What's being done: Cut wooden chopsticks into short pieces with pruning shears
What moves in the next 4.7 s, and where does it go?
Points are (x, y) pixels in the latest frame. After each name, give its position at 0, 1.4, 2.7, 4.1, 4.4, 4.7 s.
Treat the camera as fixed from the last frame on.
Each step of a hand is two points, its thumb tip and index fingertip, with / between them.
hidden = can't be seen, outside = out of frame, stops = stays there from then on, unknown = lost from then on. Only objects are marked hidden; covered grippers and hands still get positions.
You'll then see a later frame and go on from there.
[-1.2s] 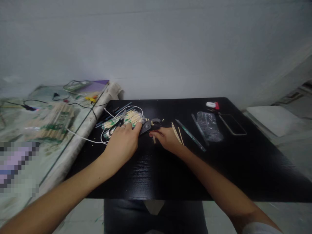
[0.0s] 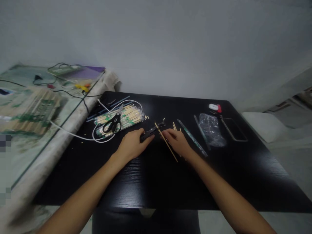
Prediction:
dark pruning shears: (150, 132) (151, 137) (151, 138) (151, 140) (152, 144) (152, 144)
single wooden chopstick: (166, 142) (160, 138) (159, 139) (167, 152) (168, 155) (168, 156)
left hand: (153, 136)/(144, 140) (145, 145)/(145, 145) (147, 144)/(147, 145) (145, 146)/(145, 149) (144, 149)/(144, 152) (144, 150)/(145, 152)
right hand: (163, 131)/(160, 136) (161, 137)/(159, 145) (160, 139)/(161, 144) (159, 142)/(160, 136) (160, 147)/(159, 139) (159, 146)/(157, 138)

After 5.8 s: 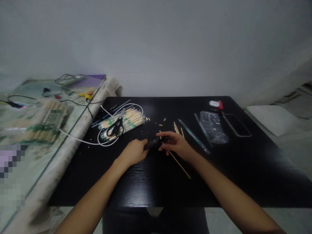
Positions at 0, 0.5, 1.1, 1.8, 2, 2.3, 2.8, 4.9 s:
dark pruning shears: (153, 143) (146, 131) (149, 134) (149, 134) (149, 134) (149, 134) (148, 134) (146, 131)
single wooden chopstick: (175, 157) (174, 150) (171, 143) stops
bunch of bare wooden chopsticks: (178, 131) (178, 131) (178, 131) (179, 137) (179, 140) (179, 144) (179, 144) (176, 133)
left hand: (146, 148)/(146, 149) (143, 138)/(142, 142) (145, 141)/(144, 144) (146, 142)/(144, 145) (146, 141)/(144, 144) (145, 141)/(144, 144) (144, 141)/(144, 142) (142, 139)/(141, 137)
right hand: (161, 147)/(157, 135) (164, 137)/(164, 128) (170, 130)/(172, 126) (174, 130)/(173, 123) (172, 131)/(170, 125) (175, 129)/(171, 125) (170, 127)/(168, 127) (165, 151)/(163, 153)

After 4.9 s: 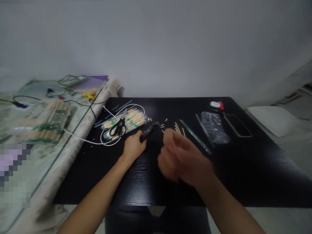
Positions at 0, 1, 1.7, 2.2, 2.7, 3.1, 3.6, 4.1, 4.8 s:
dark pruning shears: (149, 131) (149, 133) (150, 134) (149, 138) stops
black-handled scissors: (119, 125) (119, 125) (119, 125) (119, 125) (120, 123) (121, 124) (122, 125) (123, 115) (132, 119)
left hand: (144, 138)/(143, 137) (144, 139)/(143, 138) (149, 140)/(143, 133) (150, 140)/(141, 130) (122, 130)/(115, 126) (120, 129)/(114, 126) (118, 131)/(116, 126) (121, 124)/(115, 119) (135, 128)/(128, 125)
right hand: (169, 148)/(167, 151) (180, 133)/(176, 130) (176, 135)/(172, 133) (175, 136)/(171, 136) stops

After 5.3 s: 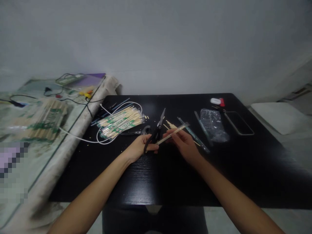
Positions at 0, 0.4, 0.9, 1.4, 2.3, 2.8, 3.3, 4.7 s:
black-handled scissors: (156, 132) (154, 134) (145, 130) (150, 131) (153, 134) (153, 134) (149, 129) (138, 121)
pair of wooden chopsticks: (171, 135) (177, 144) (176, 146) (178, 144) (180, 140) (180, 140) (181, 140) (200, 123)
clear green-printed chopstick wrapper: (172, 134) (177, 144) (176, 146) (178, 144) (180, 140) (180, 140) (181, 140) (200, 123)
left hand: (160, 148)/(159, 145) (154, 141)/(154, 147) (150, 143)/(152, 142) (150, 143)/(143, 141) (146, 144)/(144, 143) (146, 144)/(142, 145) (145, 139)/(140, 139) (134, 129)/(132, 127)
right hand: (172, 133)/(167, 131) (172, 131)/(166, 132) (169, 134)/(164, 133) (171, 134)/(168, 130) (176, 132)/(172, 128) (176, 132)/(172, 127) (175, 131)/(172, 127) (200, 119)/(194, 118)

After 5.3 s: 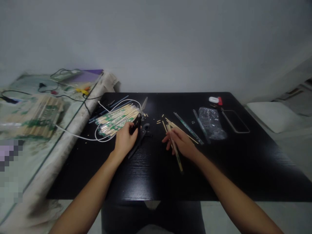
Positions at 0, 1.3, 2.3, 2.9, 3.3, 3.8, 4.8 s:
black-handled scissors: (138, 118) (125, 119) (120, 121) stops
pair of wooden chopsticks: (175, 150) (172, 153) (162, 145) (158, 140) (148, 132) (147, 130) (150, 135)
clear green-printed chopstick wrapper: (175, 150) (168, 153) (165, 150) (163, 144) (171, 140) (192, 122) (190, 127)
left hand: (139, 127)/(135, 127) (124, 124)/(123, 122) (150, 135)/(149, 137) (150, 133)/(148, 136) (136, 123)/(139, 127) (130, 121)/(132, 128) (137, 123)/(138, 131)
right hand: (168, 131)/(167, 135) (158, 142)/(155, 145) (157, 145)/(157, 147) (159, 141)/(158, 146) (164, 138)/(163, 142) (192, 124)/(190, 121) (185, 128)/(182, 127)

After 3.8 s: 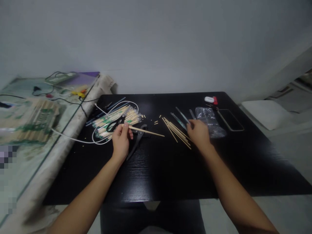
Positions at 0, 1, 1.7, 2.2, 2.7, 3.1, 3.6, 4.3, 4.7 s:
bunch of bare wooden chopsticks: (176, 132) (176, 132) (177, 133) (178, 132) (179, 125) (187, 127) (179, 126) (173, 128) (173, 130)
left hand: (128, 122)/(130, 129) (134, 125)/(135, 132) (134, 125)/(136, 131) (132, 124)/(136, 129) (133, 124)/(136, 129) (134, 124)/(137, 129) stops
right hand: (188, 123)/(187, 121) (182, 128)/(179, 127) (177, 132)/(175, 132) (179, 135)/(174, 131) (174, 117)/(175, 122) (179, 115)/(185, 130) (169, 118)/(175, 128) (170, 124)/(167, 122) (170, 128)/(171, 123)

